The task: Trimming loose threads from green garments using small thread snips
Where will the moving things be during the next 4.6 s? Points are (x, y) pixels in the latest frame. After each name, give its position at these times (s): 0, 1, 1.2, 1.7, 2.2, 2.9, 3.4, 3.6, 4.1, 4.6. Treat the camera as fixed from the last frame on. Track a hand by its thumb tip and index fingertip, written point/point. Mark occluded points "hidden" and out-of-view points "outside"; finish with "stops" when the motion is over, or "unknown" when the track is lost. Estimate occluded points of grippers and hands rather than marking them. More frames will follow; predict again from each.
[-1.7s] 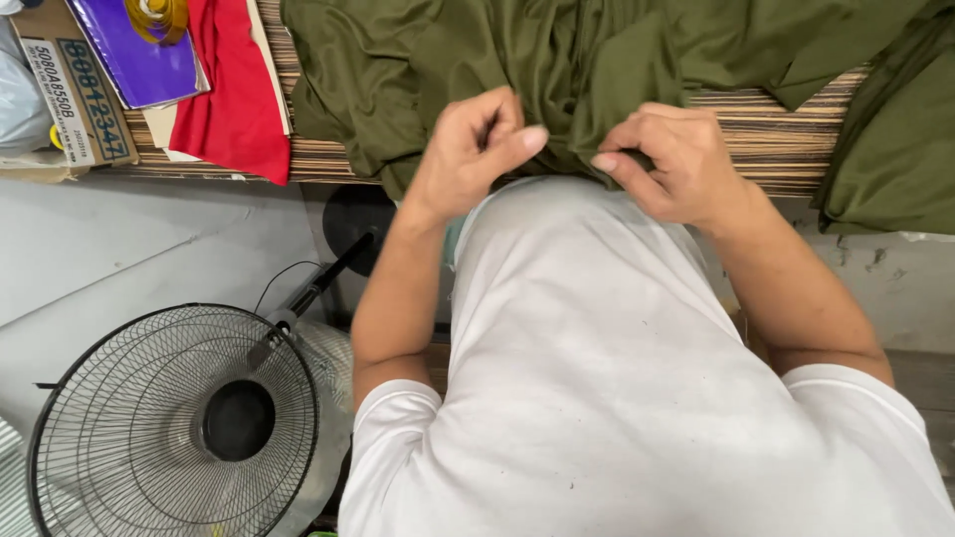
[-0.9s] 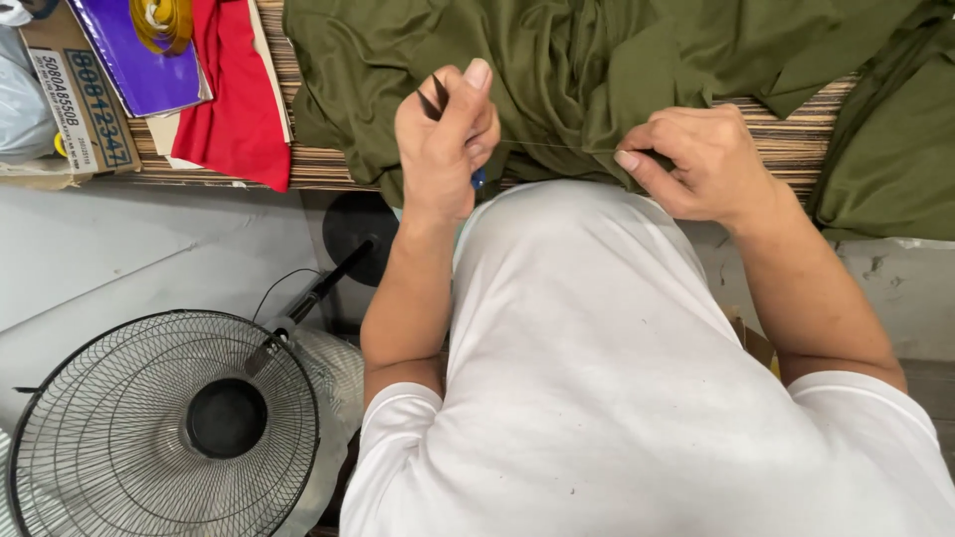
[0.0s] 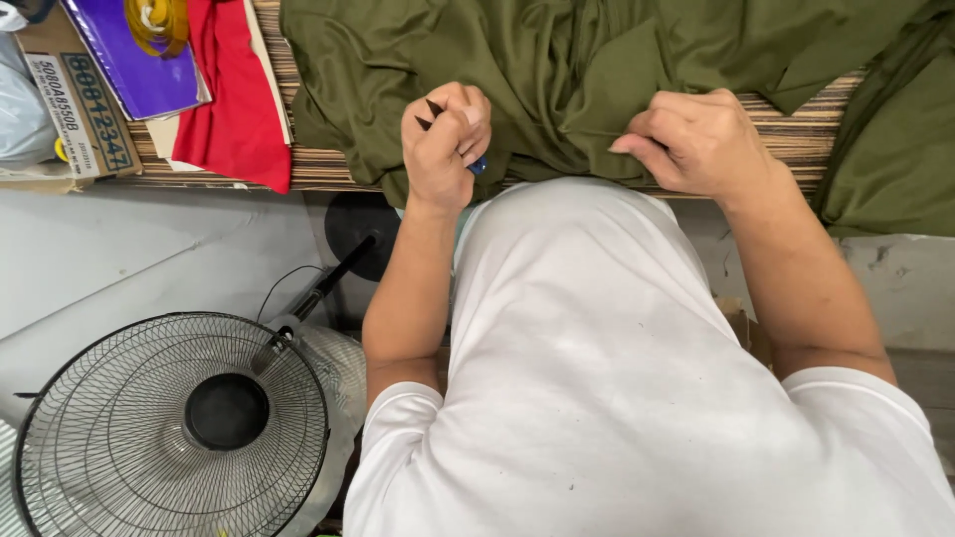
small blue-handled thread snips: (451, 137) (504, 124) (481, 116) (398, 86) (495, 136) (532, 128) (624, 87) (589, 97) (426, 65) (495, 81)
olive green garment: (492, 82) (484, 82) (487, 80) (488, 81) (498, 78) (498, 78) (489, 69) (495, 64) (468, 83) (463, 52)
left hand: (467, 126)/(452, 140) (486, 58)/(512, 93) (482, 52)/(507, 93) (364, 18)/(404, 54) (520, 81)/(564, 68) (560, 100)/(584, 128) (658, 80)/(599, 100) (598, 101)/(567, 110) (442, 66)/(431, 43) (515, 80)/(499, 81)
right hand: (614, 139)/(642, 134) (568, 148)/(577, 147) (590, 151)/(592, 135) (630, 120)/(637, 94) (599, 153)/(623, 93) (762, 212)/(754, 215) (722, 229)/(715, 207) (689, 46)/outside (600, 227)/(589, 197) (579, 83)/(580, 69)

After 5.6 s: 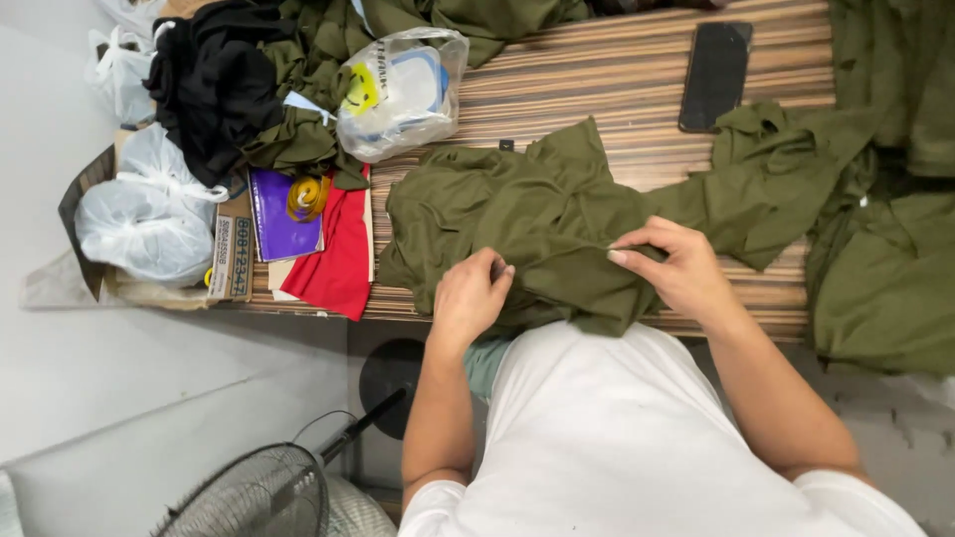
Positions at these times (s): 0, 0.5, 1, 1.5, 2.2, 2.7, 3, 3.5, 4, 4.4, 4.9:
small blue-handled thread snips: (495, 272) (533, 290) (573, 289) (614, 288) (619, 287) (618, 287) (617, 284) (616, 291) (612, 292) (611, 296) (599, 304)
olive green garment: (522, 231) (563, 225) (545, 232) (534, 227) stops
left hand: (511, 275)/(500, 278) (559, 288)/(551, 295) (573, 266)/(584, 238) (626, 300)/(612, 252) (631, 299)/(614, 253) (631, 298)/(614, 253) (628, 296)/(612, 252) (636, 297)/(614, 251) (632, 293)/(613, 251) (634, 296)/(619, 252) (632, 304)/(616, 262)
right hand: (615, 258)/(616, 248) (612, 294)/(606, 283) (629, 236)/(623, 233) (642, 267)/(631, 261) (644, 284)/(631, 268) (642, 285)/(631, 268) (638, 284)/(628, 268) (633, 285)/(630, 273) (626, 290)/(623, 285) (620, 284)/(620, 280) (624, 295)/(620, 290)

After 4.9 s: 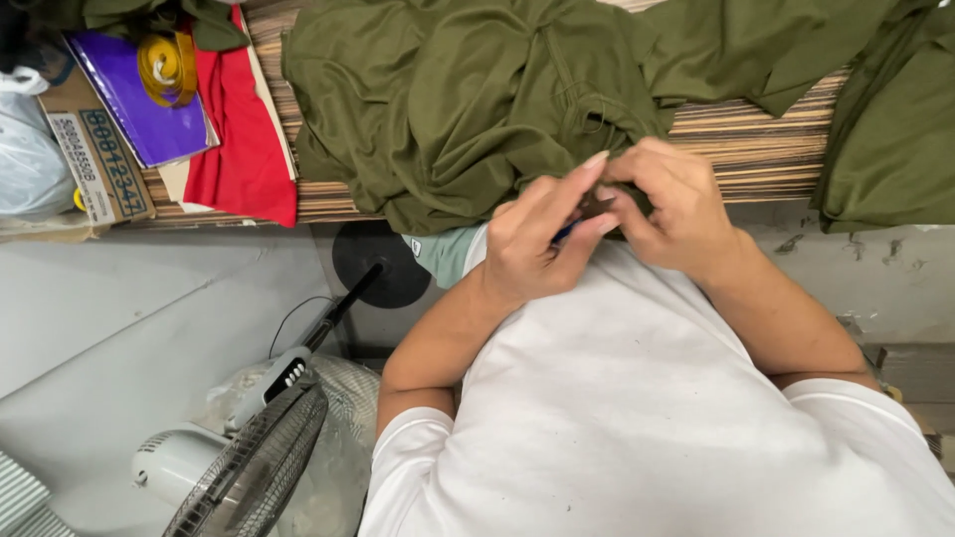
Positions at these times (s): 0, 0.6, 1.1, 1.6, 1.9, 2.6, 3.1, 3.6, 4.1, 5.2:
small blue-handled thread snips: (575, 221) (564, 188) (551, 163) (556, 169) (527, 161) (562, 169) (554, 190) (493, 189) (560, 198) (491, 188)
left hand: (618, 215)/(597, 160) (607, 180)/(596, 141) (589, 145)/(591, 152) (595, 148)/(594, 156) (572, 147)/(576, 125) (574, 153)/(565, 157) (597, 176)/(588, 197) (520, 167)/(531, 180) (526, 200)/(544, 195) (510, 173)/(519, 174)
right hand: (606, 193)/(601, 181) (611, 169)/(613, 158) (603, 169)/(603, 157) (640, 144)/(635, 150) (637, 147)/(640, 153) (607, 179)/(605, 151) (599, 200)/(615, 199) (594, 188)/(599, 197) (596, 178)/(609, 176) (595, 164)/(585, 153)

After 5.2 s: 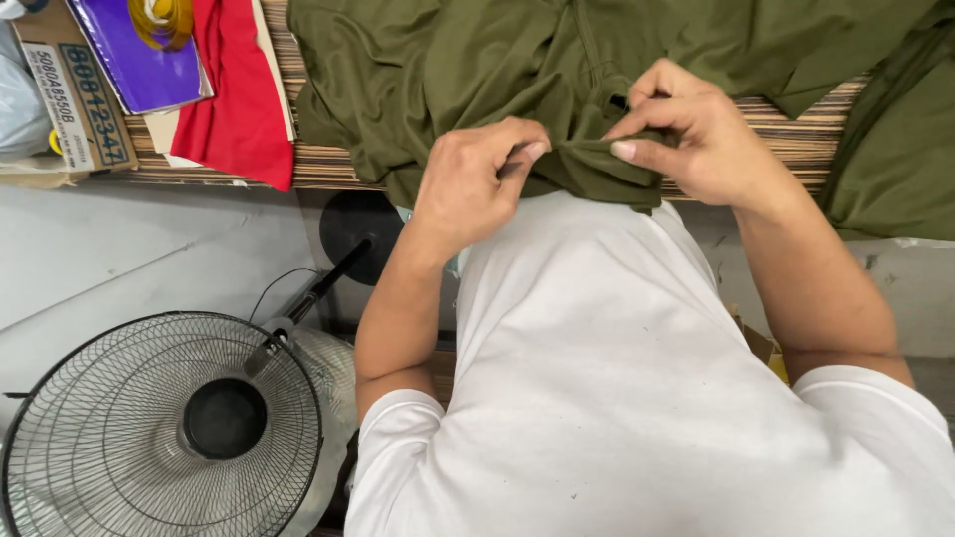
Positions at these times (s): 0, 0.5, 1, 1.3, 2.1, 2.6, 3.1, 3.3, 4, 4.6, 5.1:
small blue-handled thread snips: (510, 161) (517, 187) (497, 167) (491, 156) (486, 152) (475, 145) (495, 136) (486, 133) (580, 145) (511, 129) (472, 78)
olive green garment: (485, 82) (492, 80) (485, 84) (483, 86) (483, 83) (478, 83) (483, 75) (476, 80) (480, 81) (486, 49) (487, 63)
left hand: (532, 147)/(541, 150) (495, 185)/(544, 164) (552, 154)/(498, 178) (547, 150)/(496, 167) (518, 112)/(493, 151) (512, 99)/(478, 143) (545, 88)/(500, 133) (538, 84)/(493, 131) (535, 147)/(552, 151) (538, 127)/(516, 138) (539, 90)/(473, 99)
right hand: (616, 148)/(607, 136) (621, 152)/(624, 152) (609, 152)/(611, 151) (620, 153)/(632, 152) (607, 149)/(606, 145) (636, 158)/(647, 150) (571, 151)/(579, 144) (590, 134)/(596, 139) (603, 137)/(625, 136) (728, 30)/(709, 28) (596, 104)/(608, 109)

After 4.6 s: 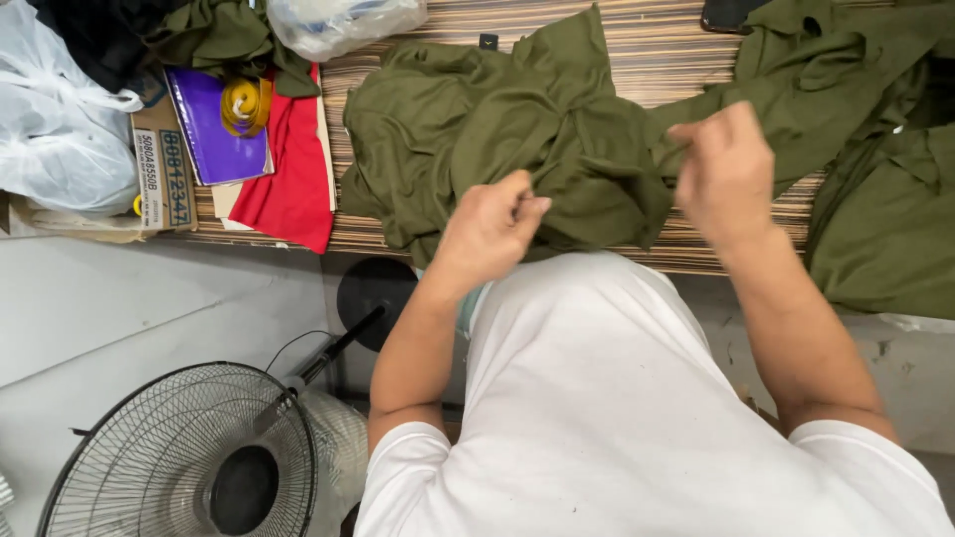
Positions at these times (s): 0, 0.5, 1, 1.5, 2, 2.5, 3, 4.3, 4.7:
small blue-handled thread snips: (519, 209) (489, 170) (486, 185) (464, 196) (539, 212) (542, 216) (563, 221) (529, 200) (521, 213)
olive green garment: (500, 149) (500, 159) (498, 159) (500, 156) (503, 153) (504, 153) (508, 151) (475, 164) (477, 161)
left hand: (541, 208)/(523, 216) (542, 180)/(489, 185) (533, 175)/(493, 193) (521, 176)/(473, 205) (588, 209)/(538, 225) (587, 205)/(544, 223) (587, 233)/(569, 205) (564, 172)/(532, 210) (550, 176)/(522, 209)
right hand: (693, 140)/(677, 137) (589, 192)/(599, 195) (554, 225)/(566, 209) (649, 178)/(624, 160) (597, 219)/(586, 179) (607, 217)/(602, 212) (622, 222)/(628, 222) (598, 204)/(600, 200) (602, 205)/(599, 200)

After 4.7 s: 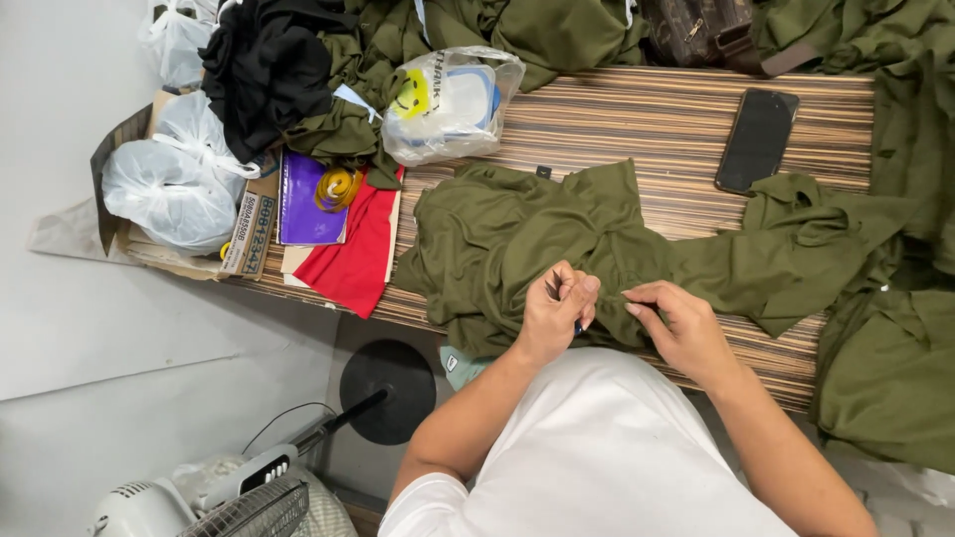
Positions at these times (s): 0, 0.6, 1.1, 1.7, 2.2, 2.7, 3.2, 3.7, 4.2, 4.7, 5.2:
olive green garment: (530, 254) (549, 250) (549, 253) (549, 256) (551, 254) (542, 257) stops
left hand: (591, 274)/(564, 298) (588, 274)/(556, 299) (592, 278)/(561, 302) (579, 273)/(551, 298) (575, 273)/(541, 294) (574, 271)/(543, 292) (594, 286)/(560, 306) (593, 285)/(562, 307) (572, 278)/(539, 298) (604, 290)/(564, 306) (583, 278)/(580, 288)
right hand: (632, 306)/(629, 302) (657, 291)/(633, 281) (643, 302)/(646, 304) (651, 307)/(689, 308) (681, 322)/(663, 278) (609, 316)/(617, 293) (612, 326)/(628, 324) (632, 325)/(657, 321) (663, 340)/(683, 334) (615, 314)/(618, 308) (637, 304)/(643, 303)

